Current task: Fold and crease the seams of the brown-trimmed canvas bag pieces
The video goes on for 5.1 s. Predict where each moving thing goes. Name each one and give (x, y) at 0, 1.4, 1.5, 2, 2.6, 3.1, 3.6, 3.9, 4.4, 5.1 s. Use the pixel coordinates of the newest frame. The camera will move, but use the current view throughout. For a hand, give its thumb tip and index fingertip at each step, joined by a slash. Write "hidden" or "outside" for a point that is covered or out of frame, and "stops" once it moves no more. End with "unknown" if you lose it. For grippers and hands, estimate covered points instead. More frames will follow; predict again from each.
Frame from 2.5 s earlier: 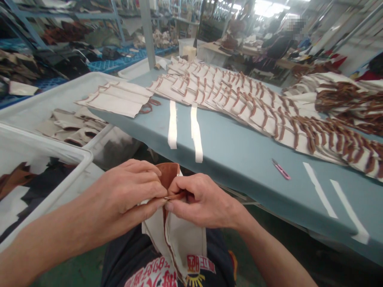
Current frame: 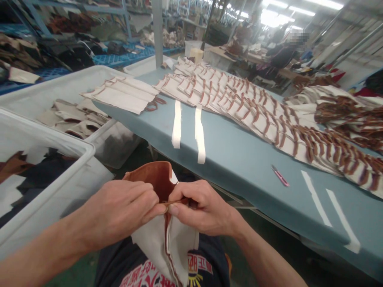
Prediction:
brown-trimmed canvas bag piece: (166, 226) (170, 227) (168, 227) (165, 232) (177, 221) (175, 219) (181, 216) (194, 213) (192, 205) (183, 209)
left hand: (161, 202)/(143, 220) (179, 210)/(164, 231) (177, 211)/(164, 231) (165, 205)/(159, 220) (176, 217)/(161, 233) (165, 207)/(145, 226) (169, 185)/(172, 180) (183, 186)/(187, 193) (188, 184)/(182, 196) (182, 193)/(177, 203)
right hand: (167, 210)/(175, 216) (181, 215)/(183, 216) (180, 215)/(182, 216) (181, 210)/(180, 218) (180, 211)/(191, 211) (187, 203)/(195, 192) (188, 204)/(199, 199) (190, 196)/(200, 195) (191, 189)/(195, 186) (182, 196)/(189, 192)

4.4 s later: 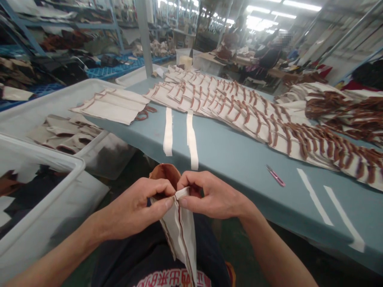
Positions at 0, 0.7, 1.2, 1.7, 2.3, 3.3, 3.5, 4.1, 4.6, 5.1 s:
brown-trimmed canvas bag piece: (178, 221) (170, 226) (169, 227) (167, 230) stops
left hand: (174, 198)/(169, 211) (169, 207)/(164, 219) (174, 207)/(165, 219) (169, 213)/(163, 224) (172, 215)/(153, 225) (172, 202)/(156, 220) (173, 208)/(159, 222) (167, 215)/(157, 223) (171, 209)/(158, 218) (172, 209)/(158, 215)
right hand: (177, 204)/(181, 199) (167, 211)/(176, 205) (170, 211)/(179, 208) (171, 210)/(177, 212) (167, 215)/(174, 215) (173, 211)/(175, 209) (174, 213)/(175, 212) (166, 219)/(176, 215) (168, 217)/(179, 215) (165, 219)/(180, 215)

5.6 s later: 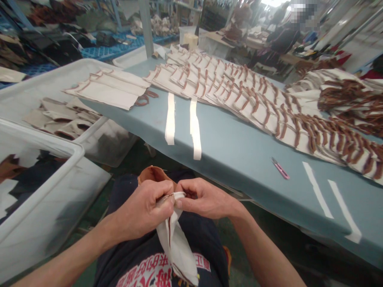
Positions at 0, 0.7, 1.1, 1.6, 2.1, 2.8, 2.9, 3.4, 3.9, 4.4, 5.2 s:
brown-trimmed canvas bag piece: (172, 223) (167, 227) (168, 224) (172, 223) (182, 227) (183, 225) (179, 224) (183, 227) (183, 231) (187, 231) (188, 228)
left hand: (174, 197)/(159, 206) (165, 207)/(156, 220) (164, 200)/(163, 213) (163, 206)/(172, 208) (166, 211)/(183, 201) (164, 194)/(178, 194) (170, 190)/(169, 209) (172, 188)/(160, 209) (165, 187)/(162, 207) (178, 190)/(164, 217) (176, 196)/(156, 218)
right hand: (169, 209)/(182, 204) (175, 211)/(179, 213) (177, 208)/(185, 210) (178, 211)/(185, 213) (178, 210)/(187, 212) (183, 199)/(194, 208) (180, 200)/(192, 210) (178, 201)/(188, 215) (174, 202)/(186, 212) (182, 206)/(185, 210) (184, 188)/(203, 204)

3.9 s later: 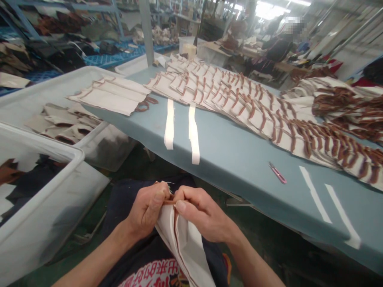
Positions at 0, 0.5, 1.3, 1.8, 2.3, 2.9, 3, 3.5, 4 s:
brown-trimmed canvas bag piece: (180, 235) (184, 235) (185, 232) (183, 239) (181, 238) (187, 246) (186, 244) (183, 245) (170, 236)
left hand: (163, 191)/(160, 212) (176, 194)/(162, 221) (174, 200)/(154, 223) (169, 196)/(154, 224) (173, 218)/(154, 242) (186, 231)/(159, 249) (184, 227)/(158, 244) (180, 221)/(169, 244) (182, 223)/(167, 244)
right hand: (172, 206)/(184, 216) (180, 210)/(183, 215) (182, 192)/(200, 208) (175, 202)/(188, 217) (181, 215)/(187, 225) (184, 226)/(188, 229) (186, 214)/(189, 223) (174, 225)/(181, 225) (174, 226)/(174, 233)

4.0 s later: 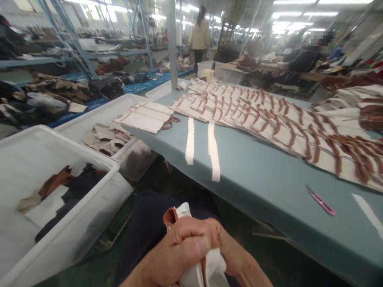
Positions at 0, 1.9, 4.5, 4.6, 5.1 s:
brown-trimmed canvas bag piece: (141, 123) (148, 134) (195, 210) (191, 213) (186, 226)
stack of flat canvas bag pieces: (148, 116) (154, 126) (167, 132) stops
left hand: (215, 243)/(196, 263) (139, 116)/(133, 116) (152, 172)/(168, 202) (156, 172)/(166, 207) (178, 207)/(179, 210)
right hand: (201, 245)/(198, 254) (142, 157)/(145, 160) (215, 212)/(213, 210) (209, 214)/(213, 227) (206, 226)/(198, 228)

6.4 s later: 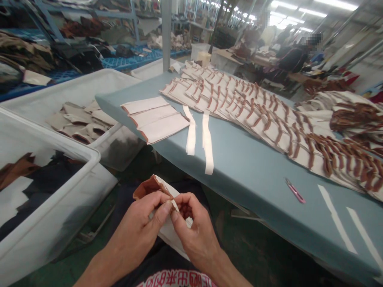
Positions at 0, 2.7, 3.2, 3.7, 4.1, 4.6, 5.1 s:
brown-trimmed canvas bag piece: (166, 215) hidden hidden (179, 215) (167, 234) (161, 233) (158, 240)
white fabric strip: (336, 218) (332, 205) (340, 208) (265, 212) (206, 211) (181, 216) (180, 212)
right hand: (168, 212)/(169, 210) (328, 188)/(335, 191) (333, 183)/(329, 187) (264, 193)/(252, 208) (201, 196)/(199, 223) (185, 198)/(183, 232) (173, 200)/(178, 215)

